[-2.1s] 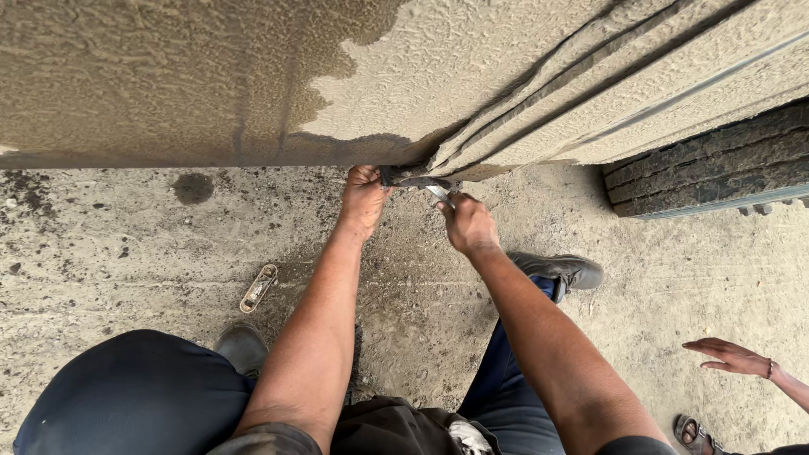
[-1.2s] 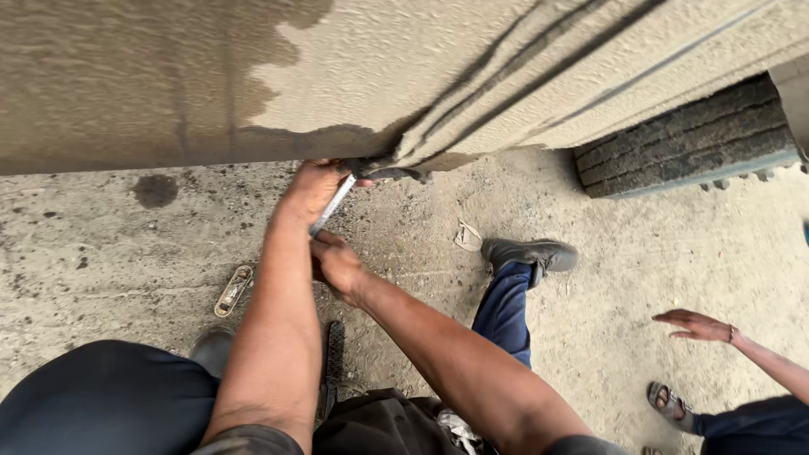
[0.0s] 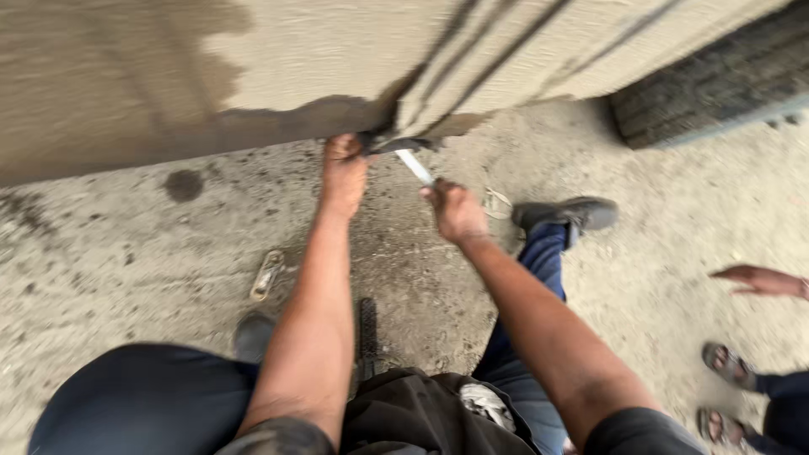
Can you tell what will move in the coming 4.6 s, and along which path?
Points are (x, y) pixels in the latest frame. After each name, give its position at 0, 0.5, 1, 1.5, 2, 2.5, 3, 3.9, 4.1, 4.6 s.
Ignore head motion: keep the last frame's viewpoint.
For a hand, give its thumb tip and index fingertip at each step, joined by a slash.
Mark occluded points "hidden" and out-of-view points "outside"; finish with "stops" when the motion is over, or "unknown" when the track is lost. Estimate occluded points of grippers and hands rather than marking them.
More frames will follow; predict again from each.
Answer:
silver wrench: (420, 172) (425, 140) (421, 139) (397, 154) (305, 177) (412, 145) (419, 146) (370, 173) (398, 164) (401, 160)
left hand: (371, 152)/(367, 143) (362, 125)/(354, 97) (370, 115)/(359, 92) (367, 108)/(356, 97) (351, 114)/(356, 111) (358, 117)/(354, 97) (363, 118)/(358, 102) (352, 121)/(355, 117) (365, 124)/(364, 114) (363, 124)/(360, 101)
right hand: (424, 185)/(427, 190) (433, 148)/(439, 153) (437, 144)/(436, 142) (401, 176)/(403, 181) (297, 199)/(288, 214) (421, 155)/(422, 163) (427, 159)/(430, 162) (372, 202)/(369, 212) (406, 181)/(407, 193) (410, 172)/(413, 185)

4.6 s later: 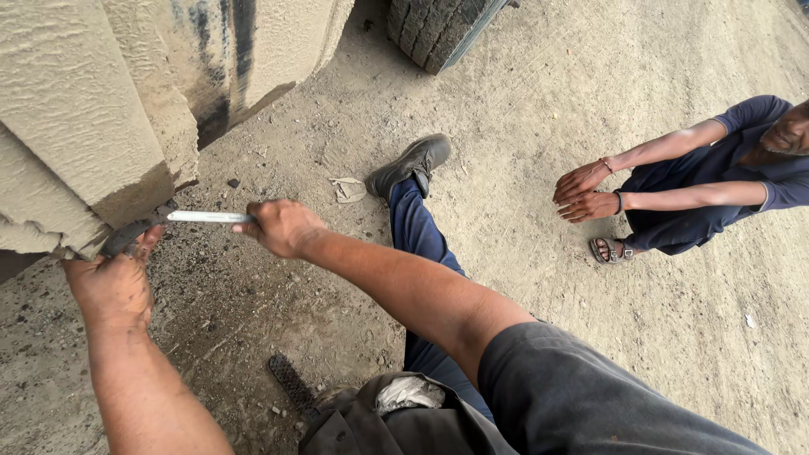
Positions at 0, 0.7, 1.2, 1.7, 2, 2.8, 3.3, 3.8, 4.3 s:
silver wrench: (220, 217) (228, 189) (228, 210) (165, 298) (238, 249) (233, 211) (223, 234) (219, 258) (252, 156)
left hand: (134, 219)/(113, 200) (132, 214)/(105, 204) (129, 213)/(108, 206) (160, 228)/(156, 219) (184, 225)/(181, 212) (154, 215)/(134, 206) (155, 209)/(149, 198) (165, 219)/(150, 202) (177, 216)/(160, 206)
right hand: (235, 224)/(256, 228) (243, 196)/(261, 190) (248, 218)/(263, 216) (176, 344)/(163, 344) (256, 272)/(265, 281) (258, 226)/(274, 224) (252, 257)/(252, 254) (242, 285)/(243, 297) (253, 169)/(264, 164)

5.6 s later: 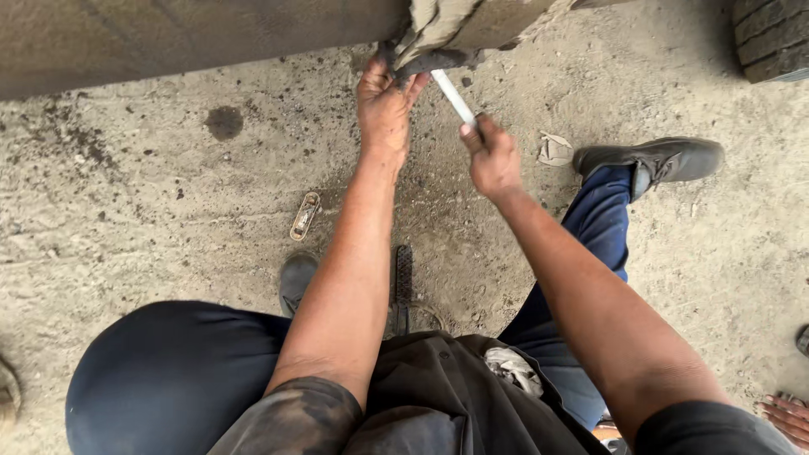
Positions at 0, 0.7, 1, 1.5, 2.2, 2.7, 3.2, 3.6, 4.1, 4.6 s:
silver wrench: (458, 104) (425, 135) (473, 109) (397, 141) (477, 102) (400, 149) (448, 126) (504, 79) (502, 96) (490, 99)
left hand: (412, 66)/(410, 62) (412, 76)/(416, 61) (419, 75)/(419, 65) (422, 80)/(427, 73) (428, 77)/(427, 66) (429, 86)/(431, 81) (426, 86)/(432, 72) (427, 80)/(421, 62) (405, 71)/(410, 68) (417, 97)/(411, 78)
right hand: (459, 131)/(467, 135) (422, 162)/(410, 172) (476, 126)/(485, 137) (395, 159)/(375, 163) (472, 122)/(480, 134) (394, 164)/(373, 163) (454, 151)/(446, 161) (499, 89)/(512, 100) (486, 97)/(497, 104) (478, 106)/(488, 116)

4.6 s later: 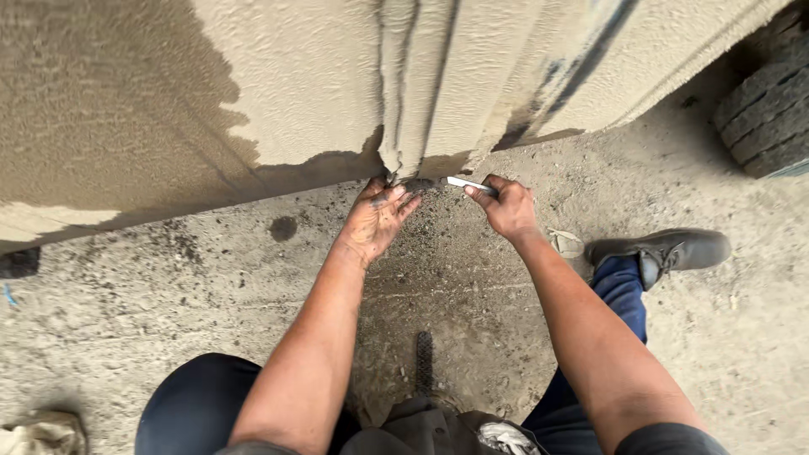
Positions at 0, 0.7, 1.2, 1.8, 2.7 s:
silver wrench: (478, 187) (398, 242) (432, 218) (454, 211) (450, 204)
left hand: (402, 194)/(398, 181) (426, 191)/(418, 186) (424, 189)/(418, 188) (394, 187)/(388, 156) (418, 191)/(413, 187)
right hand: (466, 194)/(480, 200) (407, 217)/(390, 224) (432, 207)/(421, 218) (436, 194)/(436, 191) (442, 200)/(441, 213)

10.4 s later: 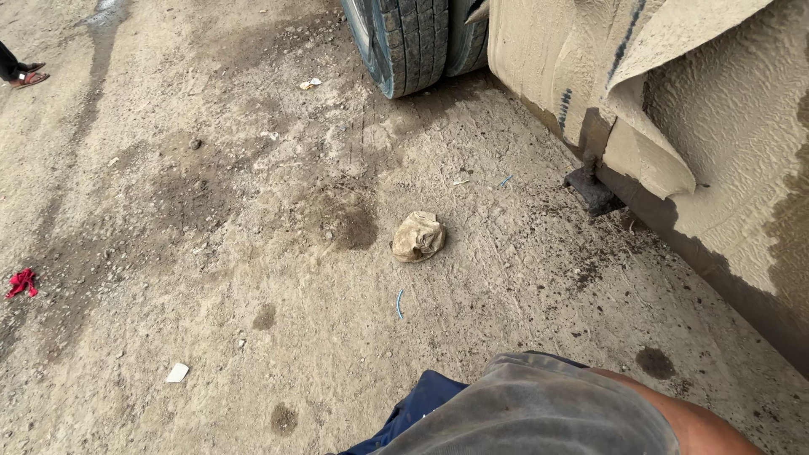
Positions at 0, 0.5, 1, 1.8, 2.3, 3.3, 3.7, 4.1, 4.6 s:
left hand: (724, 428)/(714, 422) outside outside outside outside outside outside outside outside
right hand: (701, 401)/(703, 423) outside outside outside outside outside outside outside outside

